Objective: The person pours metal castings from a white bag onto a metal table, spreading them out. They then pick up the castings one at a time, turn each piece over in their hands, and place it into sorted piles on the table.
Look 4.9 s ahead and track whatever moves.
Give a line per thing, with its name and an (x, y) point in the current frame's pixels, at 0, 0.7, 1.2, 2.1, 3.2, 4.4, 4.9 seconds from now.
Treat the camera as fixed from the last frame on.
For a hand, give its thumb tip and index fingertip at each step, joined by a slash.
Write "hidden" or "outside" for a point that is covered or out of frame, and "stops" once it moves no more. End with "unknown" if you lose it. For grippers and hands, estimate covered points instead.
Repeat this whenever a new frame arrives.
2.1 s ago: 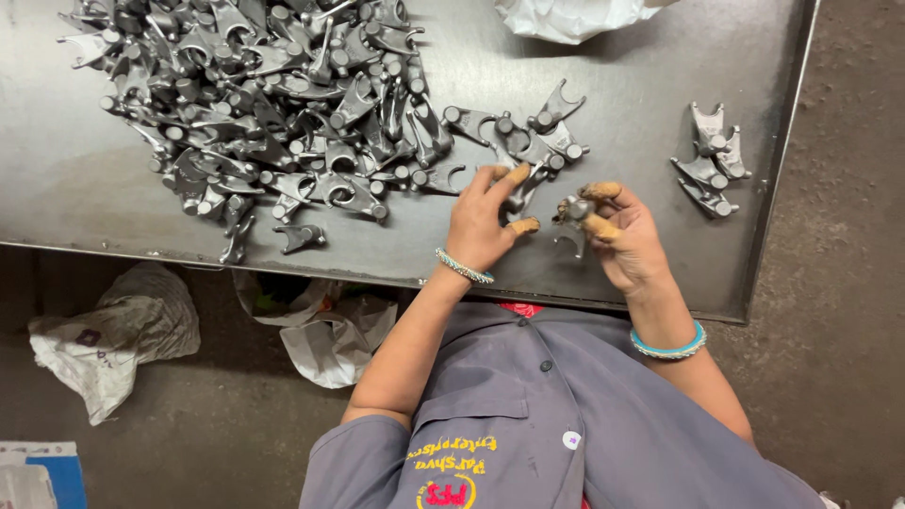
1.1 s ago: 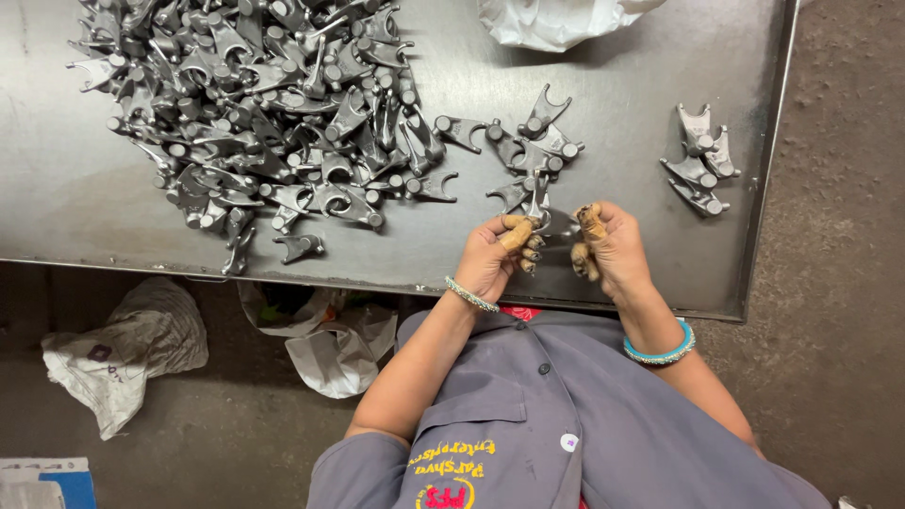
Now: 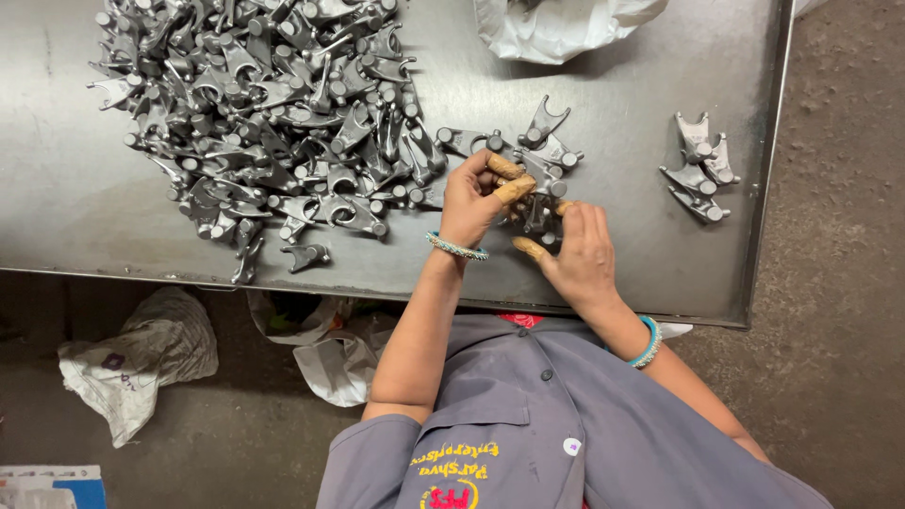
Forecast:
forked metal casting: (537, 213) (555, 222) (591, 218) hidden hidden hidden hidden
forked metal casting: hidden hidden (513, 170) (560, 240) hidden hidden hidden
forked metal casting: hidden hidden hidden (535, 187) (600, 224) hidden hidden
forked metal casting: (460, 140) (460, 140) (460, 140) (460, 140) (460, 140) (469, 146) (488, 183)
forked metal casting: hidden (538, 230) (538, 230) (538, 230) (538, 230) (525, 225) (582, 223)
forked metal casting: hidden hidden (520, 210) (517, 232) (516, 231) (544, 251) (544, 251)
left hand: (524, 183)/(515, 171) (509, 157)/(496, 110) (519, 203)/(510, 153) (520, 261)/(507, 234) (529, 250)/(514, 216) (486, 185)/(451, 122) (494, 194)/(482, 152)
right hand: (526, 242)/(561, 211) (541, 223)/(553, 199) (617, 221)/(602, 199) (597, 221)/(570, 228) (584, 234)/(604, 212) (532, 235)/(531, 200) (586, 244)/(597, 216)

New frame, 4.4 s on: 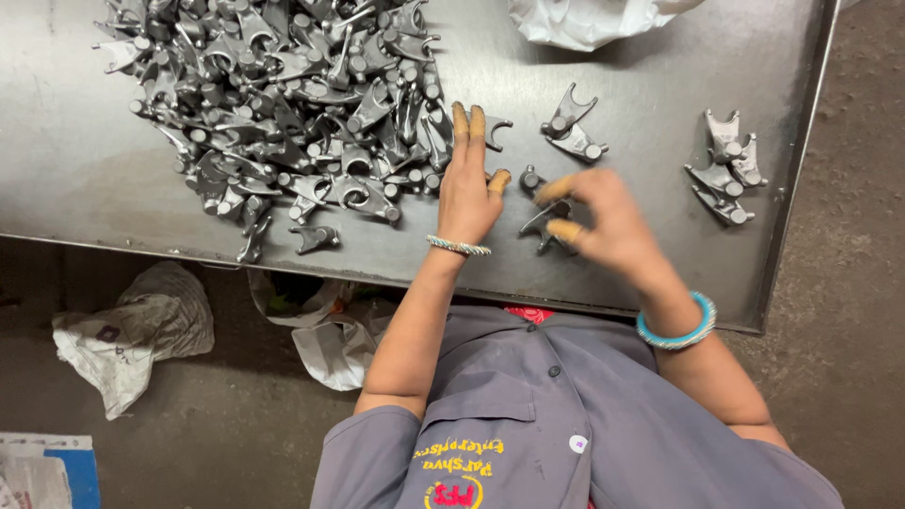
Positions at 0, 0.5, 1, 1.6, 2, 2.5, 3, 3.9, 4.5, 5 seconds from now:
forked metal casting: (489, 131) (505, 171) (534, 204) hidden hidden hidden (516, 199) stops
forked metal casting: (534, 181) (534, 181) (534, 181) (534, 181) (534, 181) (534, 181) (534, 181) (534, 181) (534, 181) (549, 206)
forked metal casting: (546, 216) (603, 218) (596, 214) (575, 199) (567, 149) (544, 176) hidden hidden hidden hidden
forked metal casting: (552, 238) (552, 238) (552, 238) (605, 247) (614, 248) (617, 253) (623, 249) (619, 230) (585, 222) hidden
left hand: (504, 174)/(473, 105) (511, 183)/(502, 138) (548, 222)/(538, 184) (569, 205)/(562, 195) (544, 179)/(540, 163) (516, 199)/(510, 186) (561, 91)/(557, 28) (561, 235)/(565, 218) (529, 217)/(520, 201) (515, 213)/(498, 179)
right hand: (550, 227)/(552, 191) (603, 239)/(618, 211) (621, 224)/(620, 216) (611, 236)/(614, 224) (594, 245)/(604, 225) (572, 279)/(575, 237) (578, 258)/(584, 232) (615, 232)/(611, 206) (588, 233)/(589, 233) (565, 220)/(551, 196)

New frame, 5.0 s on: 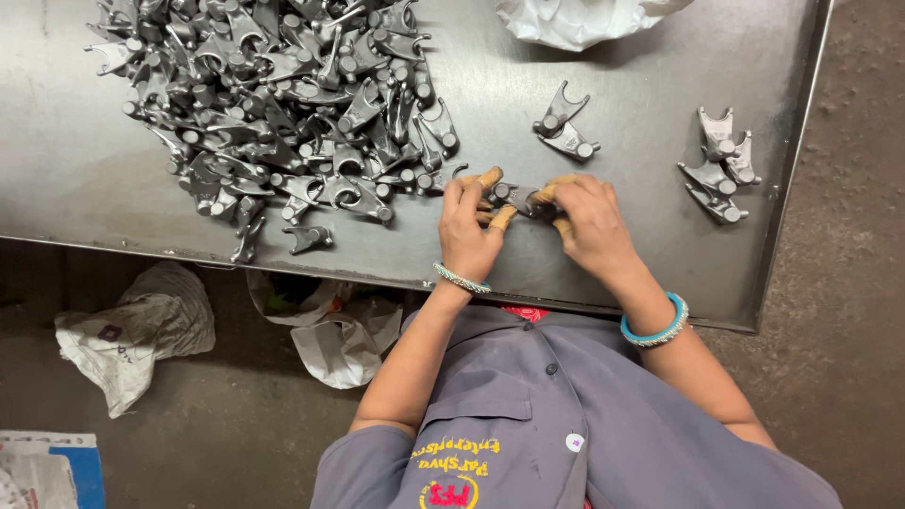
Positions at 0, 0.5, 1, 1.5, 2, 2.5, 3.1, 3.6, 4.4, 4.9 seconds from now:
forked metal casting: (512, 197) (559, 223) (559, 220) (560, 217) (561, 213) (577, 223) (570, 227) (560, 226) (394, 253) hidden
forked metal casting: (542, 205) (579, 222) (569, 215) (570, 217) hidden hidden hidden hidden hidden hidden
forked metal casting: (561, 109) (561, 109) (561, 109) (561, 109) (561, 109) (561, 109) (561, 109) (561, 109) (559, 140) (565, 137)
left hand: (508, 211)/(491, 178) (546, 237)/(541, 195) (541, 227)/(544, 213) (549, 223)/(550, 214) (556, 130)/(560, 103) (542, 242)/(544, 198) (539, 230)/(540, 212) (530, 228)/(534, 218) (378, 265)/(370, 257) (313, 355)/(298, 354)
right hand: (559, 219)/(544, 195) (607, 232)/(622, 192) (594, 217)/(581, 195) (590, 230)/(580, 214) (556, 235)/(556, 198) (602, 226)/(606, 187) (593, 240)/(597, 193) (577, 226)/(576, 199) (550, 161)/(552, 136) unknown

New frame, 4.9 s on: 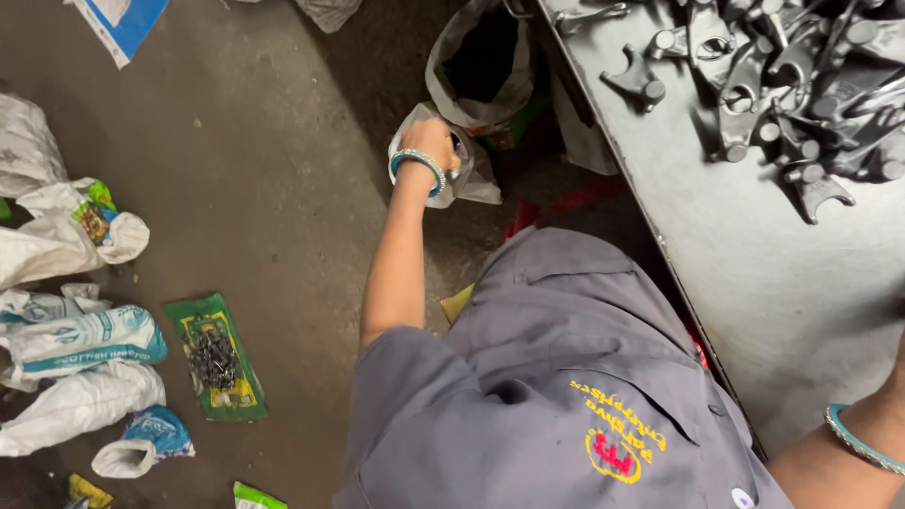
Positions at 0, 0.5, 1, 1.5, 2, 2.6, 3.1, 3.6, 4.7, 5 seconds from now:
forked metal casting: outside outside (902, 354) (902, 354) (902, 354) (877, 355) (879, 362) outside hidden hidden
forked metal casting: outside outside (808, 341) (810, 338) (820, 350) hidden hidden hidden hidden hidden
bunch of metal castings: hidden hidden hidden hidden hidden hidden hidden hidden (773, 39) (786, 94)
left hand: (457, 160)/(449, 145) (426, 121)/(419, 105) (695, 93)/(701, 59) (793, 306)/(825, 281) (776, 313)/(809, 294) (768, 330)/(805, 312) (767, 328)/(804, 313) (779, 278)/(807, 248) (629, 97)/outside (655, 143)/(755, 23)

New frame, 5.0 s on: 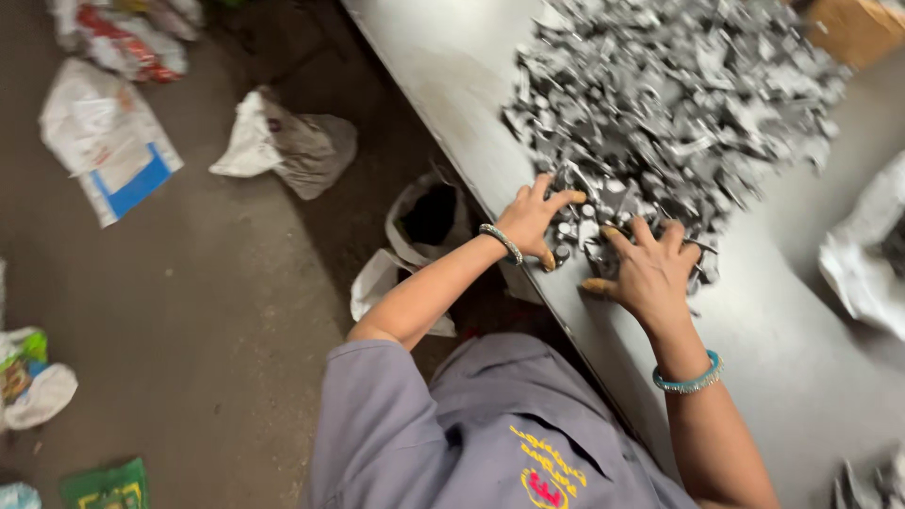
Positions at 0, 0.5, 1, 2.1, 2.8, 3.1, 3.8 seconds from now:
bunch of metal castings: (622, 233) (730, 330) (749, 359) stops
forked metal casting: hidden hidden hidden (656, 441) (658, 439) (679, 448) (794, 383)
left hand: (548, 265)/(586, 193) (633, 361)/(692, 302) (631, 372)/(684, 293) (651, 358)/(675, 305) (652, 372)/(669, 342) (672, 414)/(694, 395) (768, 393)/(776, 373)
right hand: (587, 288)/(609, 233) (672, 391)/(706, 346) (662, 407)/(687, 392) (645, 449)/(669, 450) (641, 455)/(668, 454) (701, 476)/(691, 466) (686, 460)/(719, 453)

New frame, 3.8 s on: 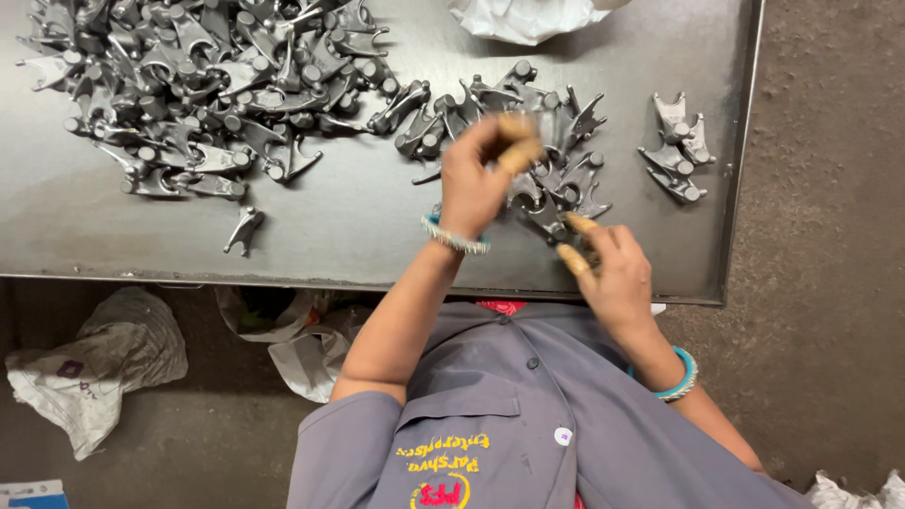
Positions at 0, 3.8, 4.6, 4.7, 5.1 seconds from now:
left hand: (541, 160)/(531, 138) (705, 474)/(727, 448) (514, 234)/(519, 221) stops
right hand: (562, 253)/(574, 222) (562, 249)/(582, 230) (564, 254)/(594, 220) (562, 254)/(596, 216) (561, 254)/(599, 212)

